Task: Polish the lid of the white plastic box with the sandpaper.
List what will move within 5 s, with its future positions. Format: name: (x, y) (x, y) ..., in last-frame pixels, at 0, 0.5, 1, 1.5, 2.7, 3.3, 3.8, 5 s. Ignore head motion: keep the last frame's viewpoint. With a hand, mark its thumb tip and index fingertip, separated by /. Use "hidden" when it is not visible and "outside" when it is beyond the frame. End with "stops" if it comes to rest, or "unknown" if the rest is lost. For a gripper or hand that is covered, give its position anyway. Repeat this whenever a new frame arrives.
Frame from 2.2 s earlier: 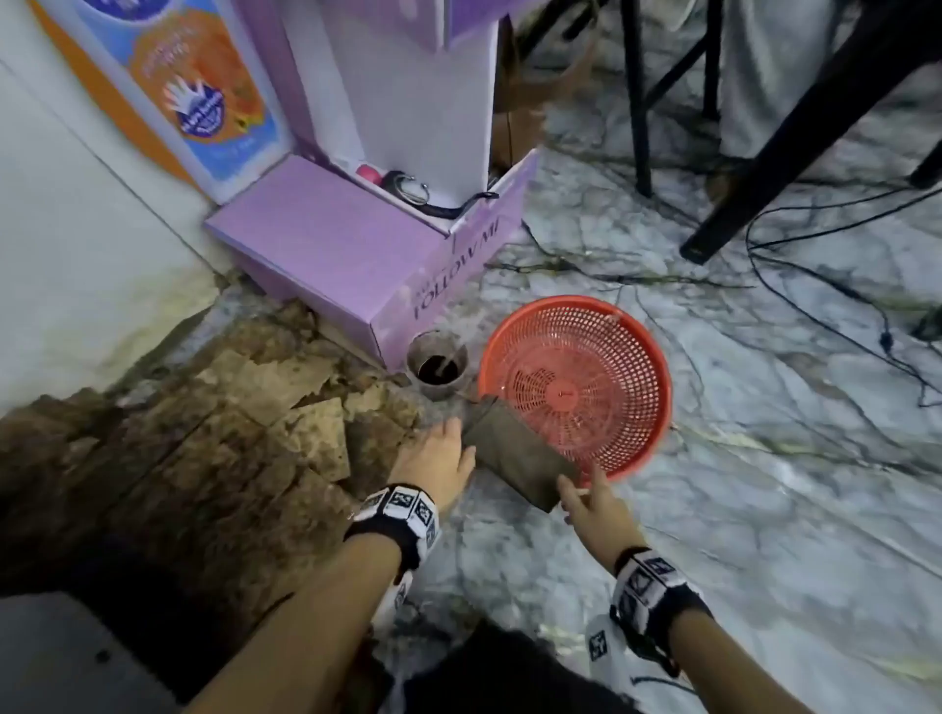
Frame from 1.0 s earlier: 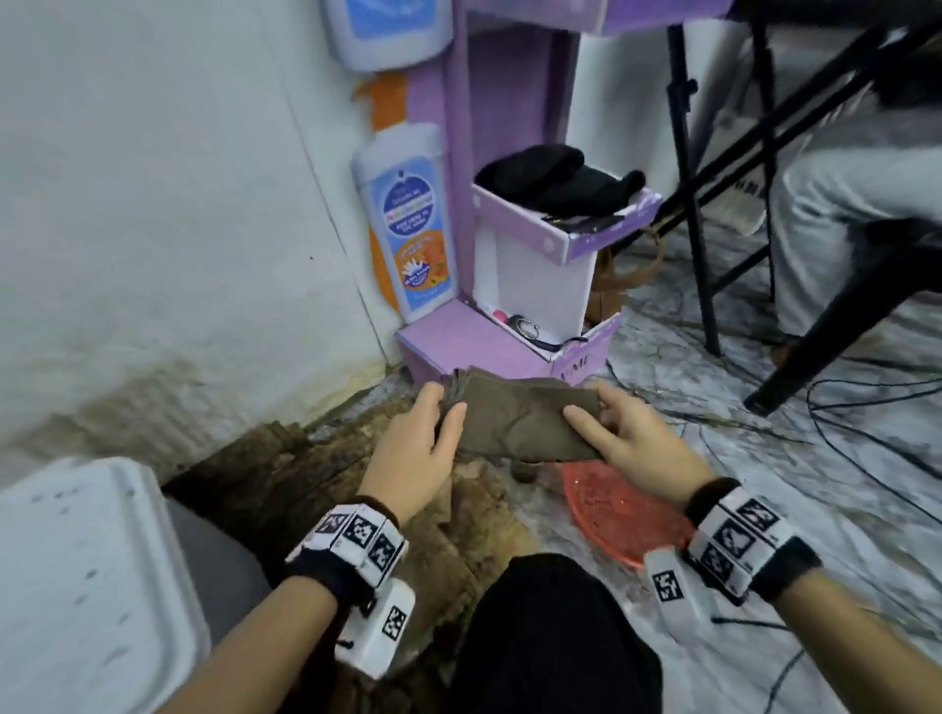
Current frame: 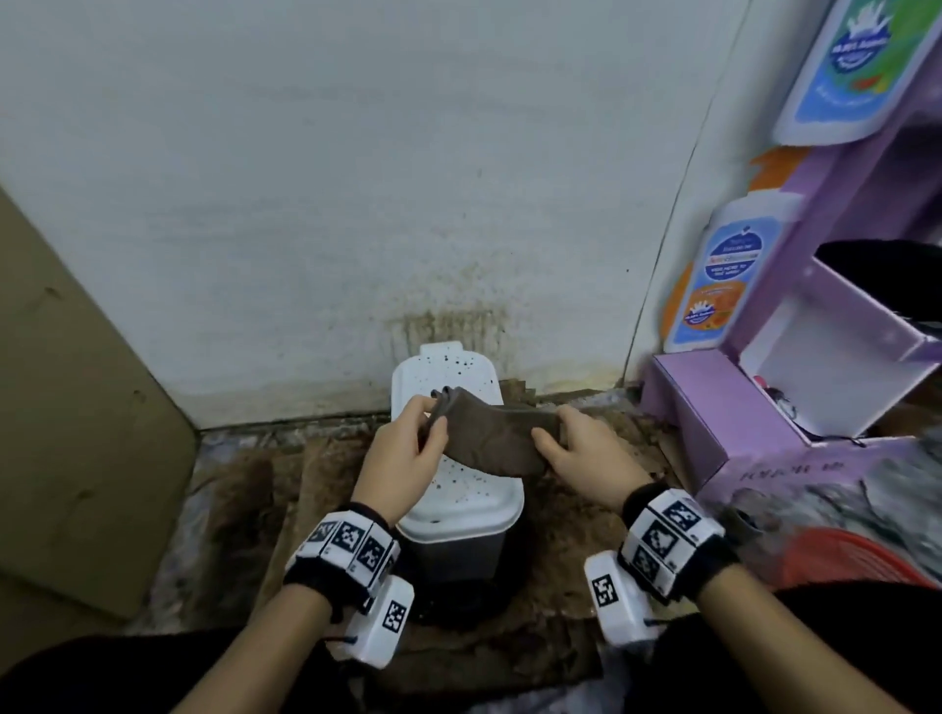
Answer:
dark brown folded sandpaper: (493, 434) (495, 452) (480, 450) (476, 436) (482, 471) (482, 454) (482, 466) (478, 445)
left hand: (445, 418)/(449, 420) (465, 404)/(467, 398) (442, 469)/(392, 418) (463, 536)/(390, 441) stops
right hand: (535, 425)/(544, 433) (518, 478)/(528, 492) (478, 455)/(479, 413) (464, 438)/(471, 396) (472, 478)/(478, 433) (471, 458)/(477, 416) (472, 472)/(477, 425) (465, 453)/(471, 408)

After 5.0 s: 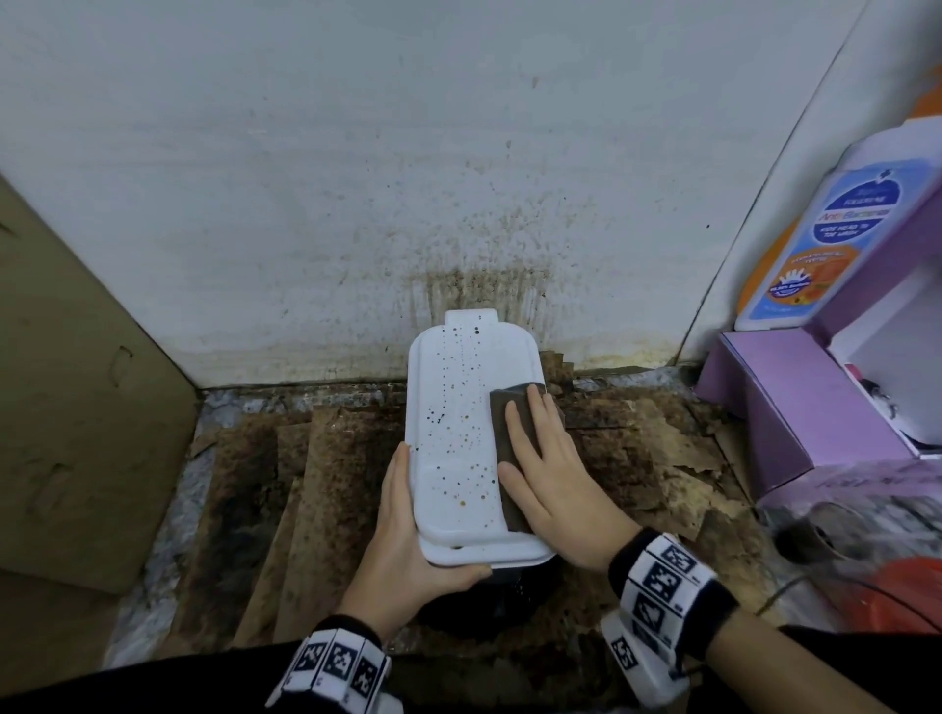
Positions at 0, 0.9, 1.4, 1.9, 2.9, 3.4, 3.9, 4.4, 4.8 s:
dark brown folded sandpaper: (520, 455) (520, 439) (513, 402) (508, 372) (507, 380) (518, 455) (515, 475) (451, 476) (520, 485)
right hand: (501, 465)/(511, 403) (505, 446)/(514, 391) (497, 409)/(506, 359) (493, 385)/(528, 335) (497, 402)/(519, 334) (513, 485)/(535, 413) (492, 507)/(502, 430) (419, 502)/(440, 431) (502, 519)/(512, 437)

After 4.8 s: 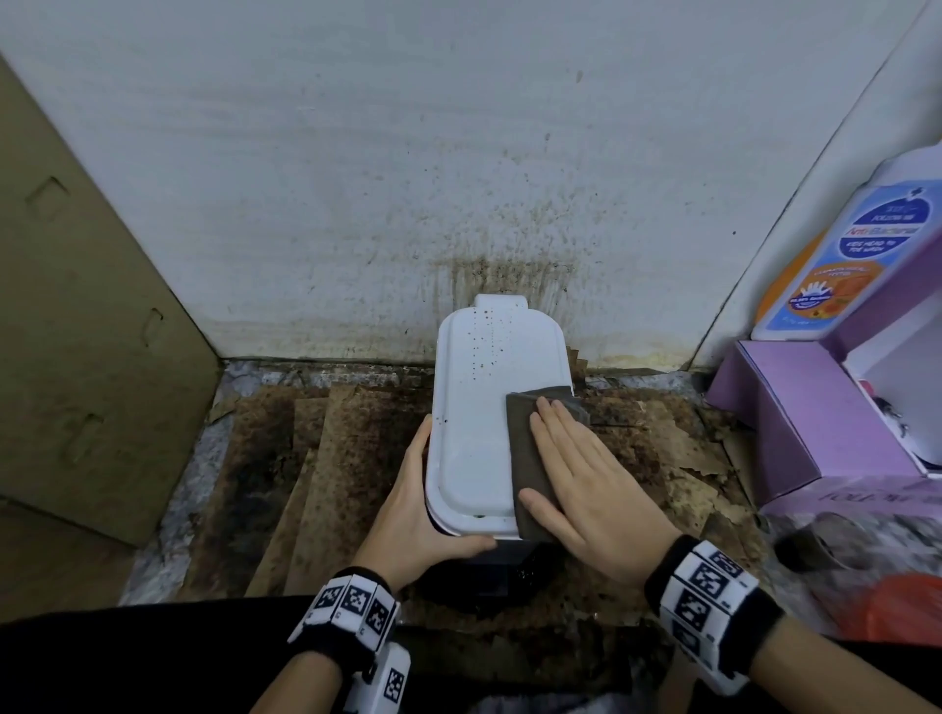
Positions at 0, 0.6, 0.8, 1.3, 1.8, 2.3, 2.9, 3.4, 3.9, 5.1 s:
dark brown folded sandpaper: (542, 461) (456, 444) (455, 448) (476, 435) (486, 457) (477, 346) (475, 404) (469, 457) (483, 452) (466, 439)
left hand: (499, 539)/(433, 415) (491, 543)/(429, 420) (476, 581)/(397, 431) (501, 427)/(458, 381) (494, 461)/(470, 405) (487, 341)/(470, 304) (485, 407)/(473, 356) (475, 510)/(483, 419) (500, 518)/(495, 425) (483, 458)/(480, 398)
right hand: (523, 490)/(536, 416) (421, 467)/(441, 405) (447, 447)/(459, 384) (532, 433)/(528, 393) (537, 436)/(535, 391) (533, 434)/(551, 384) (535, 433)/(551, 384) (539, 431)/(547, 386) (559, 425)/(561, 380) (557, 430)/(566, 382)

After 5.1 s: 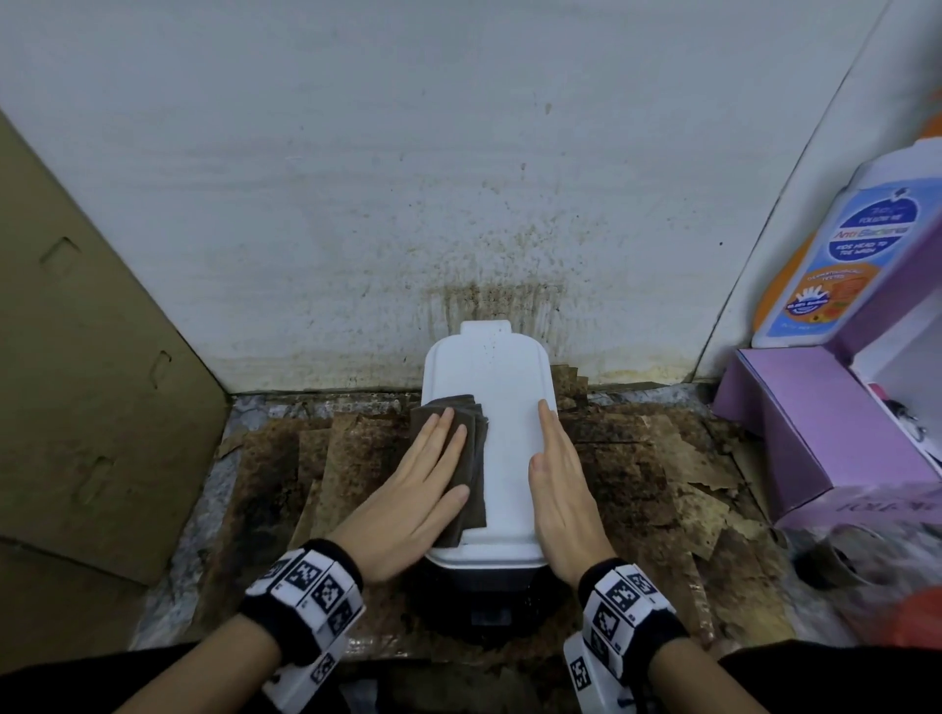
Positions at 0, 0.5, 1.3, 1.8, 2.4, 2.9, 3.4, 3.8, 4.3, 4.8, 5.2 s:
dark brown folded sandpaper: (449, 467) (479, 350) (481, 425) (482, 348) (451, 438) (461, 481) (531, 460) (522, 463) (533, 489) (542, 424) (541, 414)
left hand: (465, 486)/(462, 425) (495, 355)/(488, 317) (502, 447)/(498, 393) (499, 355)/(489, 318) (469, 462)/(458, 404) (487, 510)/(476, 447) (565, 486)/(553, 435) (451, 458)/(442, 415) stops
right hand: (536, 455)/(546, 405) (535, 451)/(545, 400) (536, 451)/(545, 401) (535, 450)/(546, 399) (531, 454)/(544, 403) (550, 444)/(545, 402) (600, 421)/(575, 394) (483, 456)/(510, 406) (500, 502)/(534, 438) (518, 419)/(553, 376) (518, 408)/(548, 368)

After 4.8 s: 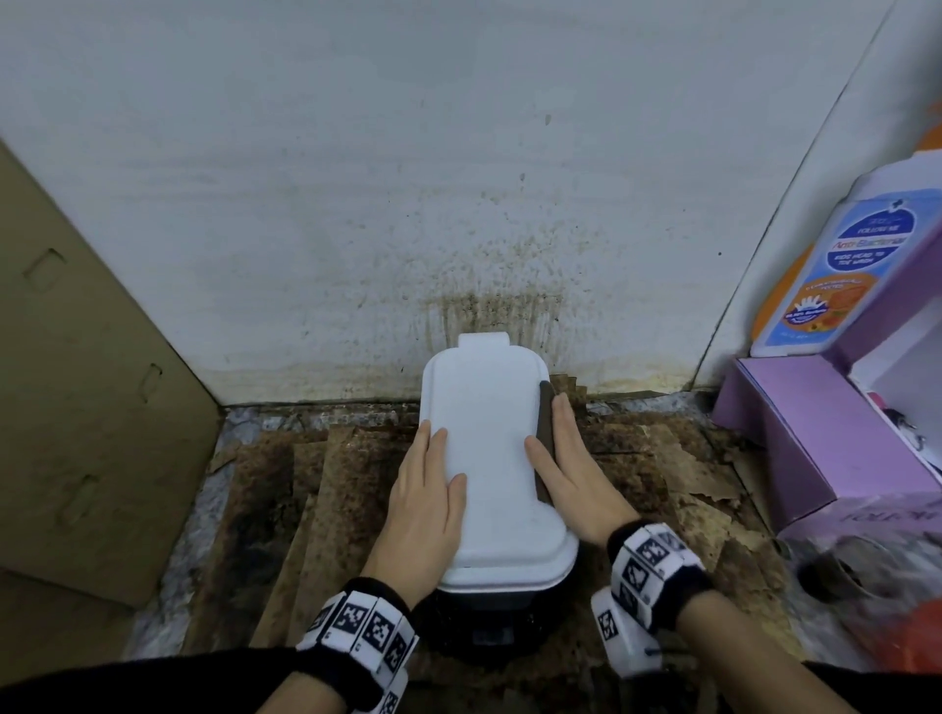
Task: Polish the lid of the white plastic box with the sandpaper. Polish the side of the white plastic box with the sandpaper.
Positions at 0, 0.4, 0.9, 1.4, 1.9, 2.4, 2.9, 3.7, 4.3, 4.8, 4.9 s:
dark brown folded sandpaper: (546, 442) (546, 431) (536, 505) (531, 492) (530, 473) (533, 495) (563, 496) (522, 483) (465, 478) (466, 513) (483, 520)
white plastic box with lid: (490, 471) (490, 471) (490, 471) (490, 471) (490, 471) (490, 471) (490, 471) (459, 474) (430, 468) (413, 472) (415, 471)
left hand: (457, 470)/(441, 423) (456, 472)/(443, 426) (455, 472)/(442, 428) (454, 473)/(442, 429) (453, 472)/(440, 430) (455, 474)/(442, 430) (455, 474)/(441, 430) (447, 445)/(429, 412) (434, 442)/(410, 397) (409, 453)/(378, 399) (414, 456)/(381, 398)
right hand: (523, 437)/(556, 391) (523, 425)/(551, 382) (516, 521)/(530, 464) (524, 503)/(519, 454) (512, 481)/(515, 432) (504, 505)/(526, 448) (555, 460)/(572, 429) (509, 478)/(537, 430) (462, 475)/(473, 433) (467, 510)/(475, 473) (482, 517)/(491, 484)

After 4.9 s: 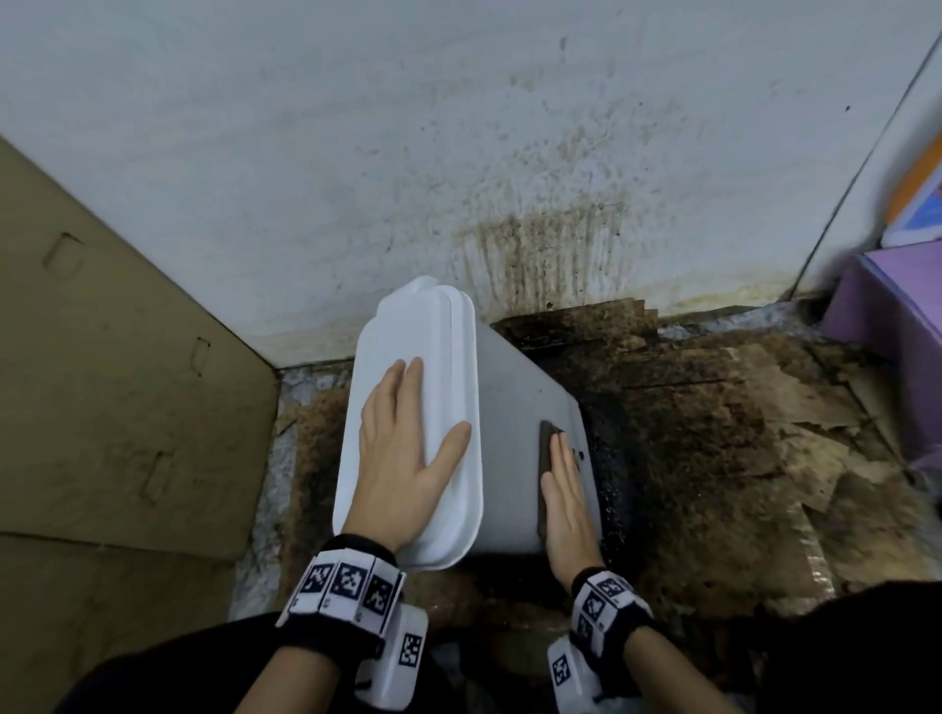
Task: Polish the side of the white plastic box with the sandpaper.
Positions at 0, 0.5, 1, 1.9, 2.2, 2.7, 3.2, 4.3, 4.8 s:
dark brown folded sandpaper: (549, 477) (488, 446) (567, 487) (569, 487) (520, 476) (502, 472) (496, 464) (547, 412) (494, 397)
left hand: (459, 425)/(415, 358) (452, 426)/(407, 362) (448, 430)/(403, 364) (443, 429)/(398, 364) (439, 430)/(395, 366) (439, 430)/(396, 366) (432, 429)/(391, 364) stops
right hand: (547, 474)/(555, 436) (478, 458)/(483, 406) (563, 480)/(575, 448) (570, 481)/(581, 453) (516, 473)/(520, 428) (507, 475)/(505, 426) (490, 476)/(495, 424) (543, 408)/(554, 392) (477, 400)/(487, 355)

